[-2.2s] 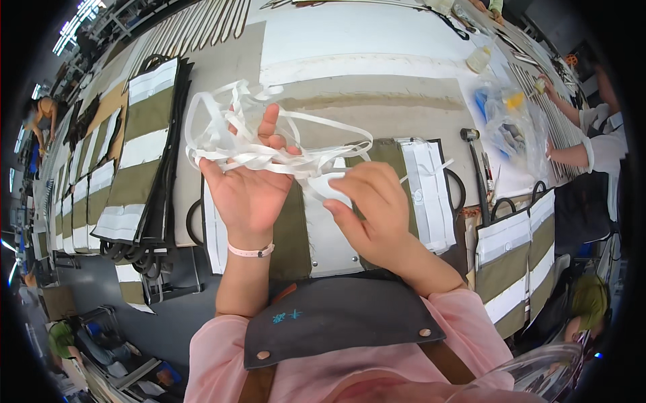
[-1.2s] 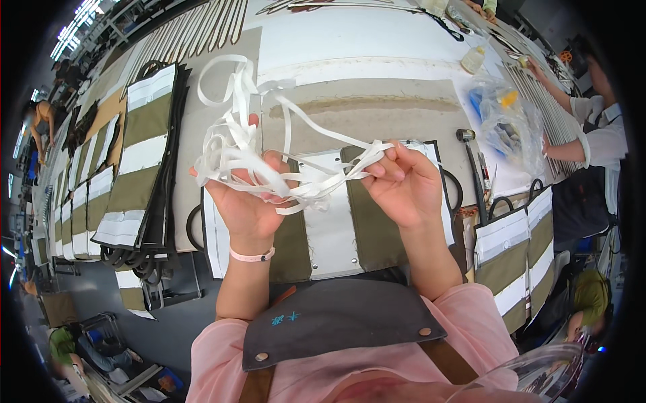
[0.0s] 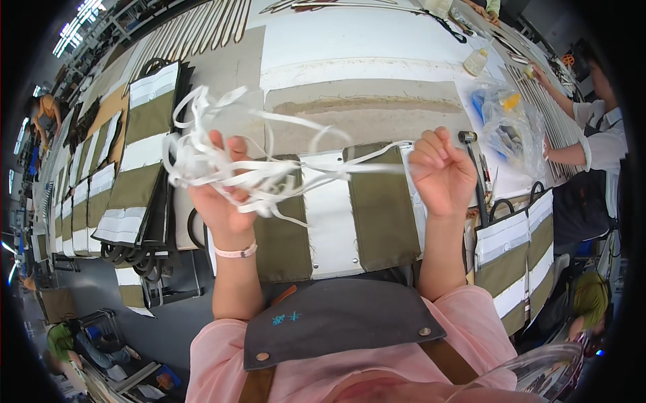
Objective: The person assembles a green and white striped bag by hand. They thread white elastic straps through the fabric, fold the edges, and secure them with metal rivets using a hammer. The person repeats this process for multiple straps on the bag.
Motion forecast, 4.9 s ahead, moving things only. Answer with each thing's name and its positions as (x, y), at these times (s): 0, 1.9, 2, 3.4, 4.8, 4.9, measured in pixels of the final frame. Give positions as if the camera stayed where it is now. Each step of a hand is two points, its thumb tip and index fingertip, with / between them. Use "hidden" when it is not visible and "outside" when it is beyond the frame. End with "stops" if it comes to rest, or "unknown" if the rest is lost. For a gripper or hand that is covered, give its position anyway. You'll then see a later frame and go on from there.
tangled bundle of white strips: (232, 161) (301, 157) (300, 157) (343, 183) (300, 171) (277, 167)
left hand: (185, 161)/(211, 130) (292, 152)/(294, 124) (298, 154)/(293, 123) (327, 187)/(326, 144) (278, 179)/(210, 125) (259, 175)/(193, 129)
right hand: (450, 142)/(446, 133) (329, 198)/(332, 184) (330, 199)/(333, 188) (376, 182)/(366, 171) (428, 157)/(414, 175) (451, 147)/(440, 163)

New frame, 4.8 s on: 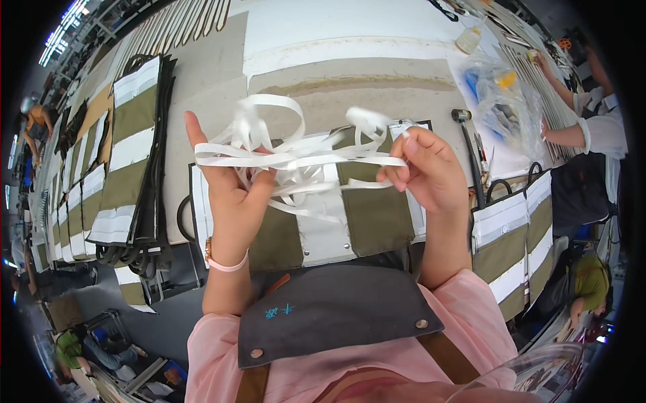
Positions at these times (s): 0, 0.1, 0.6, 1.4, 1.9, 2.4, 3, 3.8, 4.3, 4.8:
tangled bundle of white strips: (281, 156) (257, 154) (155, 172) (261, 59) (269, 62) stops
single white strip: (373, 161) (369, 161) (477, 197) (472, 190) (343, 183) (312, 172) (319, 175) (249, 158) (223, 168) (225, 167)
left hand: (261, 166)/(187, 117) (241, 163)/(171, 122) (89, 186)/(110, 149) (239, 41)/(246, 43) (320, 186)/(330, 165) (284, 163)/(291, 163) (237, 181)/(238, 178) (233, 193)/(228, 171) (233, 199)/(222, 172) (232, 197)/(214, 169)
right hand: (419, 136)/(404, 156) (444, 125)/(432, 142) (517, 142)/(513, 143) (490, 167)/(475, 159) (356, 186)/(353, 189) (347, 181)/(349, 184) (420, 165)/(427, 167) (253, 155)/(256, 157) (232, 159)/(237, 162) (234, 161)/(241, 162)

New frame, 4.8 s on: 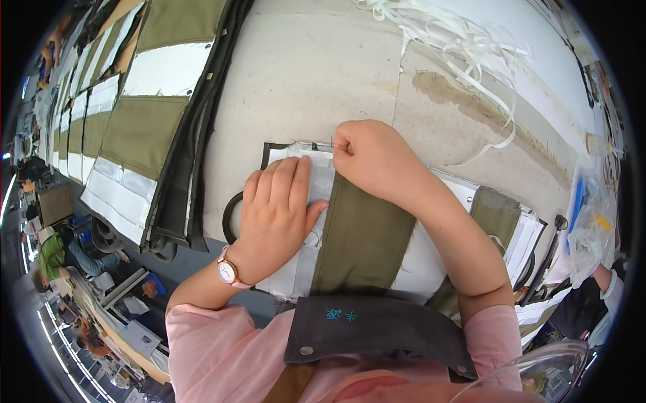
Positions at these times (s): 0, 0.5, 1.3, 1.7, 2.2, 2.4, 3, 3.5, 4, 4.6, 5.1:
single white strip: (323, 156) (325, 155) (333, 157) (380, 166) (384, 167) (385, 167) (385, 167) (383, 167) (387, 169) (432, 186) (430, 180)
left hand: (319, 202)/(308, 157) (320, 201)/(308, 155) (319, 203)/(315, 158) (329, 208)/(327, 160) (331, 208)/(332, 159) (332, 208)/(342, 161) (335, 204)/(348, 161) (357, 211)/(363, 160) (356, 216)/(361, 160) (364, 214)/(381, 168) (371, 209)/(401, 173)
right hand: (342, 153)/(349, 157) (343, 154)/(350, 156) (361, 176)/(340, 164) (413, 195)/(392, 173) (420, 191)/(397, 173) (416, 191)/(398, 174) (417, 188)/(395, 171) (410, 189)/(394, 172) (417, 194)/(400, 176) (452, 194)/(461, 200) (447, 184)/(454, 190)

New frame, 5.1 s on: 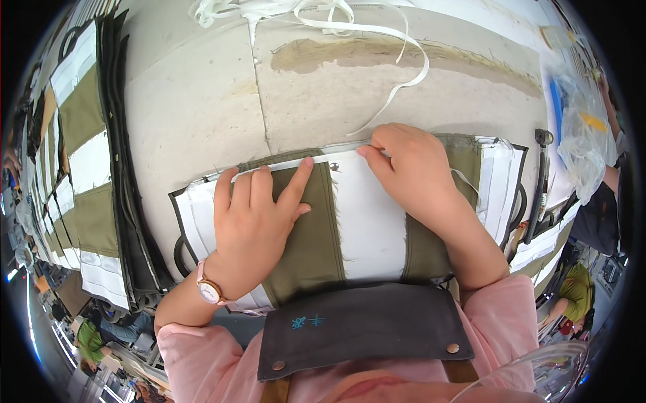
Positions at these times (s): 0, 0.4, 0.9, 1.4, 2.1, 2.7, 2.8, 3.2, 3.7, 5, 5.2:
single white strip: (345, 154) (356, 152) (381, 151) (395, 147) (403, 147) (438, 143) (447, 143) (431, 143) (367, 149) (373, 151) (437, 139)
left hand: (297, 208)/(306, 163) (318, 205)/(327, 158) (332, 191)/(353, 153) (366, 181)/(401, 155) (379, 197)/(416, 156) (411, 179)/(430, 154) (409, 171)/(432, 149) (401, 158)/(449, 143) (430, 159)/(457, 143) (431, 157)/(465, 144) (395, 170)/(426, 147)
right hand: (367, 150)/(380, 152) (380, 150)/(397, 152) (420, 143)/(432, 150) (416, 141)/(429, 148) (453, 143)/(460, 147) (454, 141)/(465, 144) (465, 144)/(476, 147) (479, 144)/(485, 147) (491, 147)/(495, 151) (476, 169)/(480, 143) (489, 161)/(482, 142)

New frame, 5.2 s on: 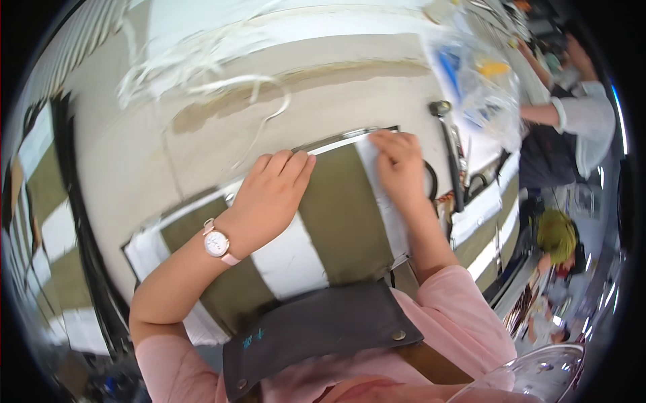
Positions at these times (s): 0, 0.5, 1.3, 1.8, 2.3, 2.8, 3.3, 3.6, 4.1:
single white strip: (318, 151) (234, 186) stops
left hand: (291, 189)/(310, 161) (173, 263)/(158, 236) (176, 258)/(151, 234) (174, 258)/(149, 235) (167, 262)/(149, 242) (144, 256)/(136, 243) (139, 252)/(135, 239) (139, 253)/(135, 237) (161, 261)/(143, 239)
right hand: (385, 153)/(373, 138) (297, 165)/(304, 150) (162, 224)/(158, 222) (158, 229)/(154, 227) (149, 234)/(147, 233) (151, 228)/(144, 230) (160, 234)/(156, 236) (159, 234)/(157, 236) (166, 225)/(157, 224)

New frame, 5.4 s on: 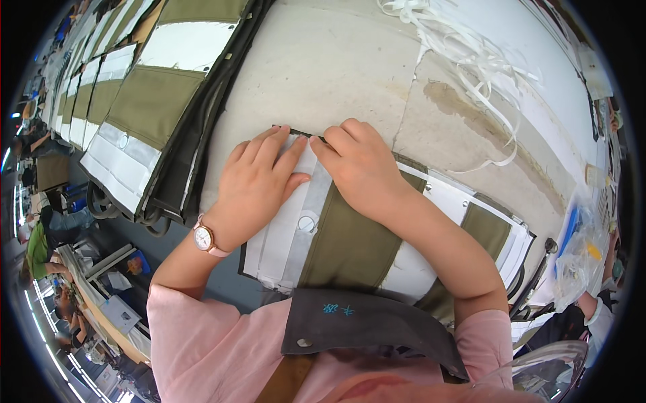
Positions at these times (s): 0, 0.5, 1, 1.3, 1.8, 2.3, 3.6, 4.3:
left hand: (299, 176)/(301, 138) (299, 172)/(297, 137) (318, 187)/(329, 149) (318, 186)/(328, 148) (317, 184)/(323, 144) (314, 176)/(319, 139) (328, 179)/(341, 149) (323, 180)/(354, 156)
right hand: (331, 163)/(320, 148) (331, 155)/(322, 139) (340, 146)/(346, 144) (339, 149)/(343, 144) (341, 155)/(339, 149) (347, 164)/(345, 154) (371, 163)/(371, 155) (378, 161)/(377, 154)

